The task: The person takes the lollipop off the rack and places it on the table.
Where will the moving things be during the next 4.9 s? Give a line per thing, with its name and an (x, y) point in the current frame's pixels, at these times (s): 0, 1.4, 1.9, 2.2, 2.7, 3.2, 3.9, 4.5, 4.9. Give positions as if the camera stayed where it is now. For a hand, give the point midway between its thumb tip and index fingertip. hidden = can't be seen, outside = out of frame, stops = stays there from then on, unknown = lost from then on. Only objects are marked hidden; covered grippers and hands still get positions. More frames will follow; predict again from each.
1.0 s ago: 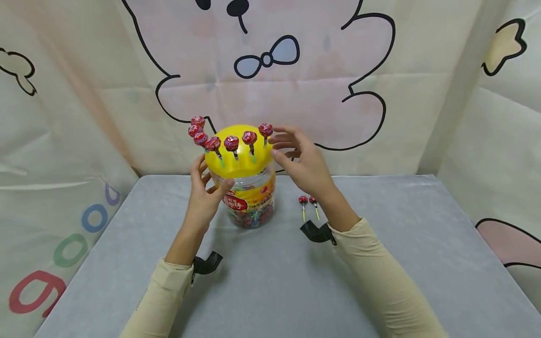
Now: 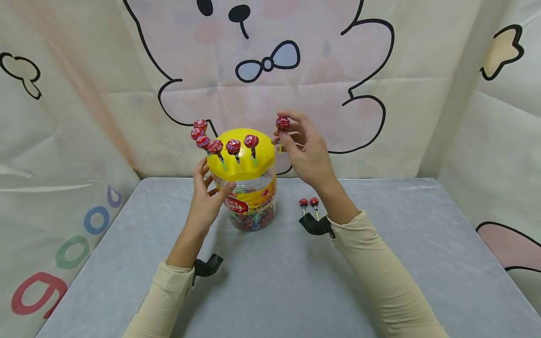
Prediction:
red lollipop with yellow stick: (282, 129) (334, 171) (350, 178) (347, 182) (342, 191) (341, 197) (343, 205) stops
right hand: (282, 125) (335, 166) (352, 173) (348, 178) (344, 188) (342, 193) (344, 202) (344, 194) (299, 181)

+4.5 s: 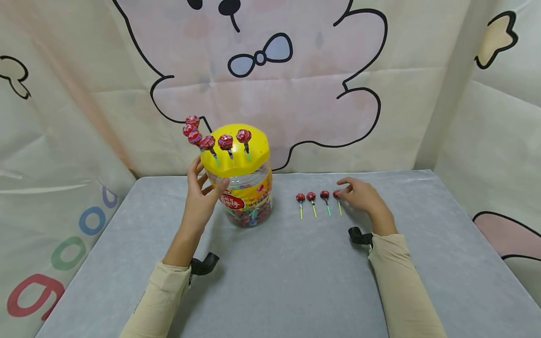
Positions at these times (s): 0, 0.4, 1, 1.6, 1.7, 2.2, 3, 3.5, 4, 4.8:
red lollipop with green stick: (245, 141) (245, 141) (245, 141) (245, 141) (245, 141) (245, 141) (245, 141) (245, 141) (261, 119) (288, 149)
right hand: (341, 189) (294, 176) (270, 179) (273, 173) (275, 174) (276, 172) (273, 175) (278, 130) (267, 118) (291, 144)

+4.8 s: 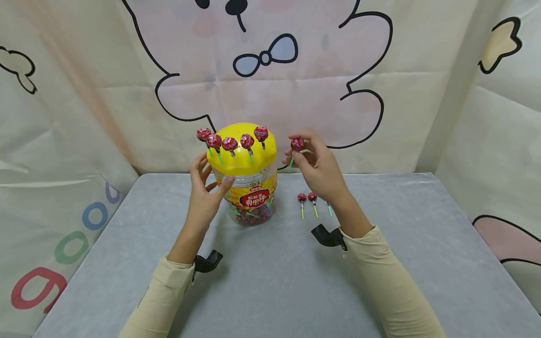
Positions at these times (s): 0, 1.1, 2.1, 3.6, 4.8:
red lollipop with green stick: (296, 149) (327, 164) (341, 164) (343, 167) (352, 171)
right hand: (295, 145) (326, 161) (339, 159) (341, 164) (350, 168)

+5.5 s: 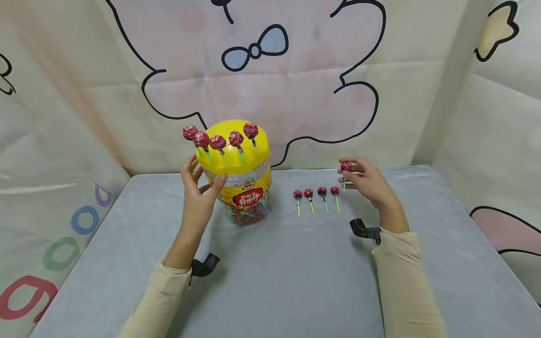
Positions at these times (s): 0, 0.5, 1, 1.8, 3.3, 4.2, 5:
red lollipop with green stick: (346, 172) (348, 173) (349, 175) (345, 176) (349, 193) hidden (348, 191)
right hand: (346, 167) (349, 167) (351, 168) (348, 172) (351, 190) (308, 166) (270, 154)

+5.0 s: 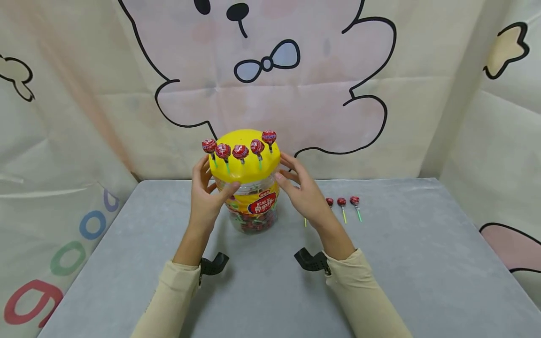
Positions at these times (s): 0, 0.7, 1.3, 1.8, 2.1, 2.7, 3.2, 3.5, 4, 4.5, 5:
red lollipop with yellow stick: (270, 141) (270, 141) (270, 141) (270, 141) (270, 141) (280, 128) (287, 126) (302, 133) (317, 172) (319, 191) (318, 198)
right hand: (279, 164) (281, 169) (279, 174) (279, 176) (287, 166) (274, 126) (278, 119) (293, 125) (311, 164) (315, 183) (313, 192)

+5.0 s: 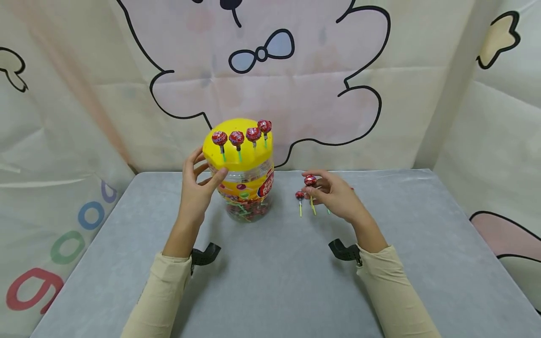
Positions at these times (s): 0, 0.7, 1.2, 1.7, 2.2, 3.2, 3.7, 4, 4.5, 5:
red lollipop with yellow stick: (310, 186) (310, 190) (306, 201) (304, 211) (306, 218) (304, 218) (305, 220) (305, 220) (302, 220) (297, 220)
right hand: (308, 183) (309, 188) (306, 199) (304, 209) (306, 216) (307, 215) (308, 216) (308, 215) (306, 216) (302, 216)

